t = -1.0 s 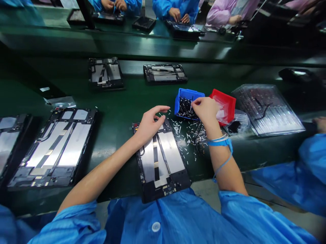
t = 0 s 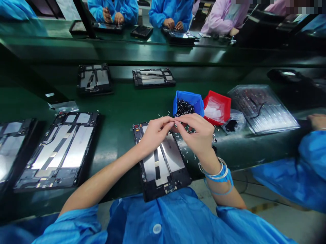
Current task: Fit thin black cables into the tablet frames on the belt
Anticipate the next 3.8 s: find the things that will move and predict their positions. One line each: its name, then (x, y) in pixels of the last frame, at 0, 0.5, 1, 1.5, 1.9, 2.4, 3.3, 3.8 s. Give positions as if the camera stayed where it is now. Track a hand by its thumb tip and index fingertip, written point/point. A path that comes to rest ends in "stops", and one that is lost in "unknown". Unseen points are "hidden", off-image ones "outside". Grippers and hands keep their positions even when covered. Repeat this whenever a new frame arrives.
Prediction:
open black tablet frame: (154, 77) (154, 77) (154, 77) (154, 77) (154, 77) (155, 117) (156, 167) (163, 163)
thin black cable: (174, 120) (179, 119) (185, 118) (188, 117) (177, 123) (178, 126) (197, 124) (139, 157)
left hand: (175, 124)/(180, 128) (176, 125)/(181, 121) (175, 122)/(180, 119) (177, 123)/(182, 115) (166, 110)/(169, 106) unknown
right hand: (177, 120)/(172, 122) (182, 120)/(177, 121) (191, 121)/(186, 119) (194, 121)/(187, 118) (179, 126)/(180, 127) (183, 124)/(183, 123) (185, 128)/(188, 126) (142, 156)/(140, 152)

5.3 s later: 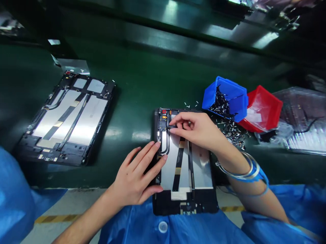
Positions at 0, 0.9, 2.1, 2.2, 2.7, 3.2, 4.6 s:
open black tablet frame: (184, 161) (184, 161) (177, 146) (178, 111) (166, 38) stops
thin black cable: (167, 141) (167, 138) (157, 113) (157, 113) hidden hidden hidden
thin black cable: hidden hidden hidden (246, 130) (239, 122) (205, 137) (196, 149)
left hand: (163, 189)/(166, 157) (165, 184)/(165, 162) (140, 156)/(139, 148) (145, 129)/(144, 130) (155, 50)/(155, 51) (214, 156)/(206, 155) (196, 154)/(204, 134)
right hand: (170, 130)/(170, 128) (168, 129)/(170, 132) (229, 142)/(221, 130) (242, 129)/(237, 125) (241, 119)/(240, 123) (208, 141)/(208, 145) (206, 147)/(202, 148)

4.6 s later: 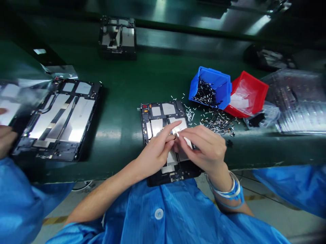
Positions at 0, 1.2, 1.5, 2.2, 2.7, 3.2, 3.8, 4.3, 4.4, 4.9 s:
thin black cable: (176, 136) (146, 136) (145, 135) (147, 133) (148, 132) (150, 128) (148, 127) stops
left hand: (175, 140)/(182, 122) (131, 155)/(141, 144) (130, 157)/(145, 145) (143, 158)/(150, 143) (150, 160)/(151, 142) (150, 161)/(152, 145) (151, 164)/(153, 145) stops
right hand: (185, 133)/(180, 135) (147, 131)/(151, 130) (148, 130)/(151, 129) (151, 127)/(154, 128) (152, 127)/(154, 128) (153, 126)/(153, 128) (162, 131)/(155, 130) (148, 119)/(153, 125) (147, 119)/(153, 129) (153, 125)/(152, 129)

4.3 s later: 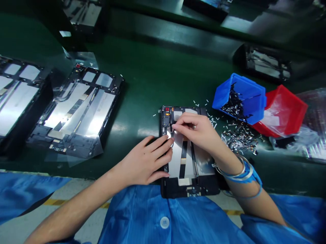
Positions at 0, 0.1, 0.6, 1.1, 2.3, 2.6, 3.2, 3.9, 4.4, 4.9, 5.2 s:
open black tablet frame: (188, 152) (188, 152) (188, 152) (188, 152) (169, 107) (164, 48) (94, 16) stops
thin black cable: (172, 132) (171, 131) (169, 133) (170, 134) (168, 87) hidden hidden hidden hidden hidden hidden
thin black cable: hidden hidden hidden hidden hidden (249, 123) (245, 123) (202, 133) (196, 126) (194, 132) (200, 134)
left hand: (171, 176)/(170, 153) (171, 176)/(170, 153) (171, 174)/(171, 152) (171, 173)/(171, 151) (159, 133)/(152, 111) (160, 59)/(148, 45) (195, 112)/(197, 105) (208, 137)/(207, 131) (207, 131)/(198, 139) stops
right hand: (172, 125)/(175, 132) (172, 124)/(175, 136) (174, 131)/(172, 135) (191, 139)/(176, 132) (241, 138)/(226, 129) (251, 123)/(248, 127) (245, 121)/(242, 120) (215, 128)/(213, 131) (213, 130)/(209, 133) (211, 131)/(203, 135) (211, 129)/(203, 130)

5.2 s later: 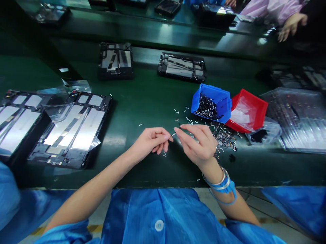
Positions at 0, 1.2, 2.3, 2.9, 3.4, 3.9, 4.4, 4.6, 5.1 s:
open black tablet frame: (182, 67) (182, 67) hidden (156, 90) (169, 149) stops
thin black cable: (172, 136) (177, 137) (220, 135) (219, 138) (161, 152) (148, 142) stops
left hand: (174, 135)/(171, 141) (172, 140)/(181, 125) unknown
right hand: (181, 131)/(174, 133) (194, 131)/(188, 127) (212, 133)/(210, 129) (210, 132)/(205, 131) (160, 149)/(158, 139) (147, 139)/(146, 136) (150, 134)/(151, 135) stops

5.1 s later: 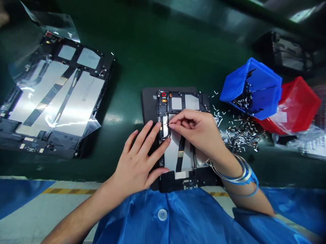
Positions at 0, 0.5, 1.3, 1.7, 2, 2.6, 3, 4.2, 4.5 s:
open black tablet frame: (183, 140) (183, 140) (174, 140) (179, 136) (187, 37) outside stops
thin black cable: (169, 131) (171, 129) (182, 125) (182, 125) (182, 125) hidden hidden hidden hidden
thin black cable: hidden hidden hidden hidden (248, 109) (277, 133) (221, 127) (217, 119) (206, 117)
left hand: (169, 167)/(170, 139) (171, 169)/(171, 140) (161, 179)/(154, 151) (169, 164)/(154, 141) (148, 51)/(149, 49) (260, 98)/(244, 107) (229, 140)/(217, 146) (204, 135)/(208, 133) (204, 136)/(202, 121)
right hand: (169, 124)/(169, 125) (184, 128)/(174, 124) (203, 150)/(200, 136) (260, 133)/(246, 123) (251, 109)/(244, 111) (293, 134)/(270, 133) (237, 133)/(238, 124) (229, 127)/(220, 130) (211, 134)/(203, 134)

